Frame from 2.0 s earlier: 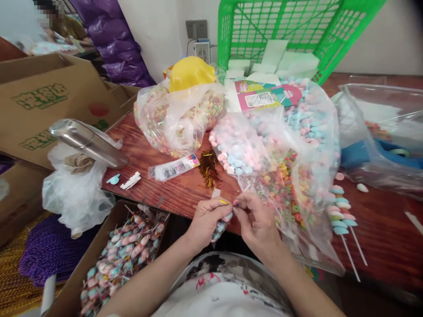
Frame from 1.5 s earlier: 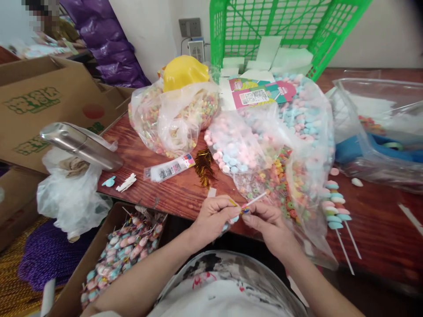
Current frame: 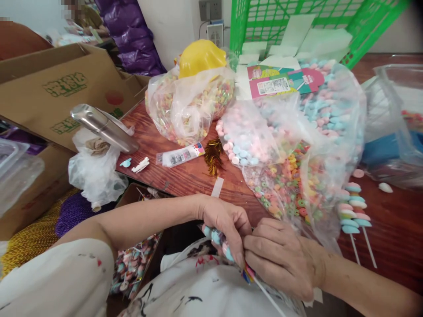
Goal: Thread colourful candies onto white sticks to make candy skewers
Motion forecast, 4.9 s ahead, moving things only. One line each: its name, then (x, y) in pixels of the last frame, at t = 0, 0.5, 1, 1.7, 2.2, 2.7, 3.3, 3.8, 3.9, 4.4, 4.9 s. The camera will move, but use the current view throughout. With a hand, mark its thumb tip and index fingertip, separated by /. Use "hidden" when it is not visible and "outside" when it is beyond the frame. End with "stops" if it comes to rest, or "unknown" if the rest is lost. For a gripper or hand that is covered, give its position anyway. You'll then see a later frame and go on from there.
wrapped candy skewer: (223, 246) (224, 183) (248, 181) (247, 233) (208, 211) hidden hidden hidden hidden hidden hidden
candy skewer with orange rings: (358, 204) (358, 204) (358, 204) (358, 204) (358, 204) (358, 204) (358, 204) (361, 198) (351, 199) (293, 204) (249, 199)
clear printed candy wrapper: hidden hidden hidden hidden hidden hidden hidden (192, 150) (192, 150) (220, 186) (215, 188)
stack of clear wrappers: (181, 156) (181, 156) (181, 156) (181, 156) (181, 156) (181, 156) (181, 156) (186, 146) (187, 147) (179, 154) (179, 154)
left hand: (249, 269)/(244, 263) (267, 216)/(280, 219) (243, 191)/(247, 192) (242, 199)/(243, 176) (204, 214)/(215, 216) (163, 198)/(165, 199) (186, 150)/(186, 152) (185, 148)/(184, 151) (187, 149)/(185, 153) (211, 188)/(216, 192) (214, 187)/(213, 190)
right hand: (253, 268)/(246, 265) (255, 194)/(252, 199) (261, 202)/(246, 204) (250, 195)/(242, 200) (210, 212)/(213, 219) (247, 220)/(239, 220) (370, 251)/(375, 251) (376, 229)/(362, 230) unknown

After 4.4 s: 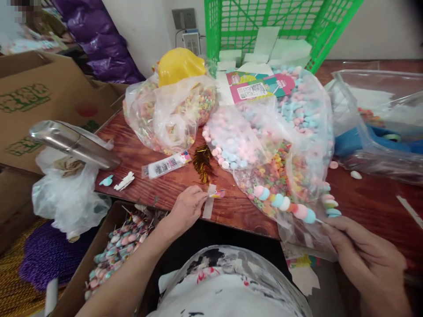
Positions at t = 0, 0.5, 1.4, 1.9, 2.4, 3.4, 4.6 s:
candy skewer with orange rings: (284, 203) (243, 204) (239, 212) (242, 215) (241, 217) (238, 220) (247, 199)
clear printed candy wrapper: (213, 194) (208, 196) (212, 206) (216, 207) (221, 214) (223, 223) (214, 174)
left hand: (204, 197)/(209, 200) (207, 196)/(206, 199) (207, 203)/(212, 208) (212, 207)/(217, 211) (219, 216)/(226, 209) (224, 231)/(227, 225) (225, 216)/(234, 203)
right hand: (322, 228)/(320, 227) (283, 221)/(278, 220) (279, 221)/(271, 221) (281, 228)/(273, 229) (284, 229)/(269, 226) (284, 220)/(269, 223) (274, 219)/(266, 216)

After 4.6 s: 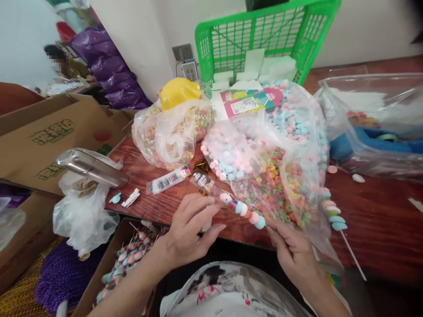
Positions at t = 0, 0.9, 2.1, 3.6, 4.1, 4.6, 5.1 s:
candy skewer with orange rings: (243, 210) (228, 209) (204, 187) (231, 233) (229, 235) (228, 208) (217, 220)
clear printed candy wrapper: (210, 187) (194, 190) (204, 187) (231, 233) (229, 235) (228, 208) (217, 220)
left hand: (218, 227)/(223, 214) (204, 185)/(210, 200) (226, 197)/(220, 203) (228, 243)/(219, 241) (238, 241)/(228, 250) (221, 221)/(217, 230) (205, 232)/(211, 234)
right hand: (270, 229)/(262, 227) (264, 227)/(251, 218) (227, 226)/(233, 245) (239, 234)/(240, 239) (240, 234)/(248, 245) (238, 206)/(224, 198) (215, 221)/(217, 224)

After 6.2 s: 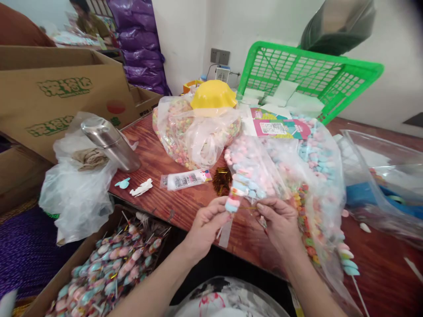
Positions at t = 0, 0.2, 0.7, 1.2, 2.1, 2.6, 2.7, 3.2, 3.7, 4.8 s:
candy skewer with orange rings: (236, 194) (264, 204) (282, 208) (287, 211) (293, 215) (326, 272) (336, 313) outside (298, 279) (263, 247)
clear printed candy wrapper: (236, 194) (264, 204) (282, 208) (287, 211) (293, 215) (326, 272) (336, 313) outside (298, 279) (263, 247)
gold twist tie: (253, 203) (262, 221) (276, 231) (299, 235) (271, 223) (285, 262) (288, 273) hidden hidden (274, 253)
left hand: (233, 215)/(235, 220) (255, 222)/(255, 232) (275, 230)/(271, 240) (279, 229)/(275, 241) (276, 228)/(272, 240) (298, 265)/(282, 273) (302, 282)/(284, 285) outside/(288, 316) (289, 258)/(283, 260) (258, 252)/(278, 255)
right hand: (257, 205)/(258, 205) (261, 219)/(262, 219) (279, 233)/(271, 228) (306, 247)/(303, 244) (280, 237)/(286, 238) (287, 260)/(292, 273) (303, 278)/(293, 283) (300, 301)/(287, 301) (299, 260)/(288, 257) (276, 264)/(270, 263)

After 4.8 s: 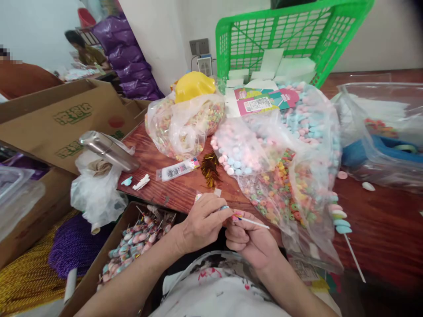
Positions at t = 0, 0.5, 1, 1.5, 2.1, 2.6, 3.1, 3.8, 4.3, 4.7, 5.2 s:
candy skewer with orange rings: (226, 211) (152, 238) hidden hidden hidden hidden hidden hidden hidden hidden hidden
candy skewer with green rings: (338, 213) (338, 213) (338, 213) (348, 207) (363, 211) (378, 215) (340, 211) (254, 213) (242, 212) (250, 209) (263, 212)
clear printed candy wrapper: hidden hidden hidden (192, 165) (189, 165) (193, 171) (184, 188) (184, 188) (184, 188) (187, 183) (202, 190)
stack of clear wrappers: (178, 170) (178, 170) (178, 170) (187, 160) (186, 162) (178, 169) stops
left hand: (222, 216)/(236, 216) (155, 240)/(158, 239) (185, 167)/(187, 169) (187, 164)/(184, 166) (184, 163)/(181, 165) (191, 173)/(191, 176) (224, 182)/(226, 171) (248, 196)/(259, 202) (232, 199)/(239, 187) (185, 188)/(189, 184) (194, 196)/(200, 193)
right hand: (232, 222)/(237, 224) (254, 213)/(251, 216) (355, 246)/(350, 241) (370, 238)/(365, 241) unknown

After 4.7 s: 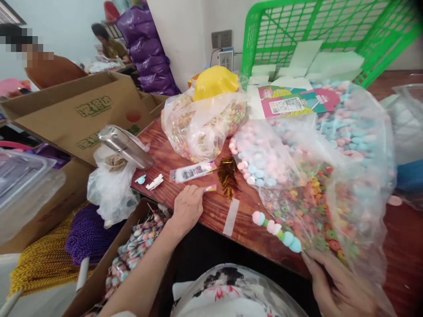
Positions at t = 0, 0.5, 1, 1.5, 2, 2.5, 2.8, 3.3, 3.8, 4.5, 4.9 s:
candy skewer with green rings: (276, 230) (292, 236) (303, 241) (289, 241) (280, 236) (275, 234) (270, 231) (265, 232) (265, 240) (256, 244) (254, 232)
clear printed candy wrapper: (204, 189) (221, 201) (243, 215) (244, 219) (239, 218) (239, 217) (239, 216) (242, 219) (255, 237) (268, 251) (261, 237)
left hand: (200, 194)/(205, 189) (211, 204)/(216, 201) (240, 219)/(241, 224) (239, 216)/(237, 222) (240, 217)/(237, 219) (240, 218)/(236, 221) (241, 219)/(236, 222) (241, 217)/(241, 216) (255, 240)/(254, 236) (281, 233)/(275, 236) (269, 216)/(267, 221)
right hand: (311, 261)/(306, 255) (330, 271)/(325, 265) (340, 278)/(337, 275) (327, 275)/(324, 275) (321, 269)/(318, 270) (319, 267)/(310, 259) (316, 264)/(306, 256) (308, 259)/(297, 255) (319, 268)/(299, 259) (299, 234)/(286, 238) (299, 222)/(299, 200)

